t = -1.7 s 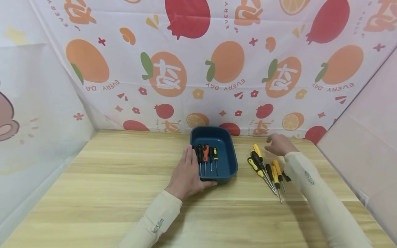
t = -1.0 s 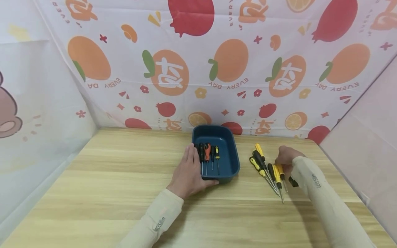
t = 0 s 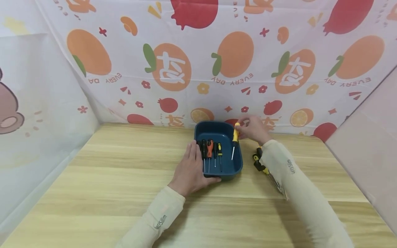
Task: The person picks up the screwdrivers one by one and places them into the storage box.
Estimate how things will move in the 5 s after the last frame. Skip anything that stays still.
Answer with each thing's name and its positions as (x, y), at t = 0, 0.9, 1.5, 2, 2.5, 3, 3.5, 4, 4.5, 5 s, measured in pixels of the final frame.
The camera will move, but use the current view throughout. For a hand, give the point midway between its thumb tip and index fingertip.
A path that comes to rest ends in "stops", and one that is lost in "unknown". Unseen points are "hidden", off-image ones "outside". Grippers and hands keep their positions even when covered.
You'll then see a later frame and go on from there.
yellow screwdriver with black collar: (235, 139) (224, 155) stops
yellow screwdriver with black collar: (282, 181) (282, 181) (282, 181) (282, 181) (282, 181) (282, 181) (283, 184) (286, 184) (255, 151) (228, 147)
right hand: (226, 126) (211, 144) (211, 146) (212, 149) (216, 133) (252, 138) (271, 170) (269, 168) (244, 136) (219, 133)

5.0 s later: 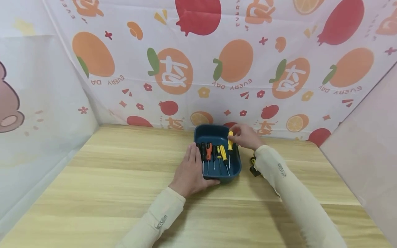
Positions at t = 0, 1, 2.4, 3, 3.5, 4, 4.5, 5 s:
yellow screwdriver with black collar: (230, 147) (228, 160) (229, 156) stops
small black screwdriver: (273, 172) (273, 172) (273, 172) (276, 173) (266, 157) (226, 147) (209, 150) (206, 152)
right hand: (218, 136) (217, 148) (259, 155) (262, 168) (251, 147) (214, 136) (199, 140) (196, 143)

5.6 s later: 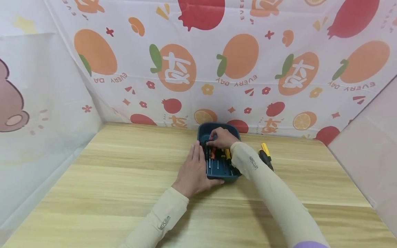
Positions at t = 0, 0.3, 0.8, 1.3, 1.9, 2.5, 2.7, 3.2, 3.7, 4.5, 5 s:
yellow screwdriver with black collar: (267, 152) (267, 152) (267, 152) (267, 152) (268, 151) (260, 135) (250, 133) (225, 140) (220, 146) (218, 152) (218, 154)
right hand: (198, 143) (200, 141) (221, 130) (255, 139) (257, 150) (249, 129) (240, 122) (215, 130) (212, 136) (207, 143) (207, 145)

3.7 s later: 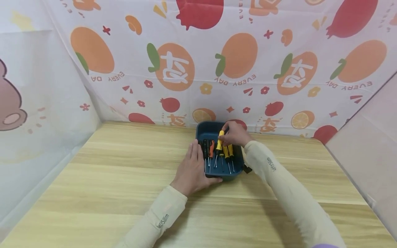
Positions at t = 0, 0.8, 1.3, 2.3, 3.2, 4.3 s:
yellow screwdriver with black collar: (219, 146) (216, 153) stops
large black-handled screwdriver: (268, 163) (268, 163) (268, 163) (268, 163) (270, 164) (239, 135)
right hand: (210, 136) (206, 142) (205, 145) (247, 135) (251, 150) (229, 119)

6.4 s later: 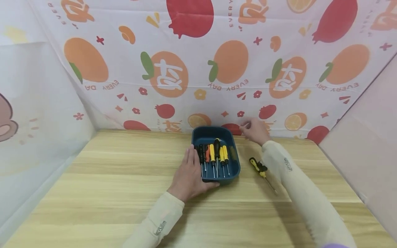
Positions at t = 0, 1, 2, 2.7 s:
large yellow and black patterned screwdriver: (262, 173) (258, 165) (224, 154) hidden
right hand: (230, 129) (242, 153) (211, 142) unknown

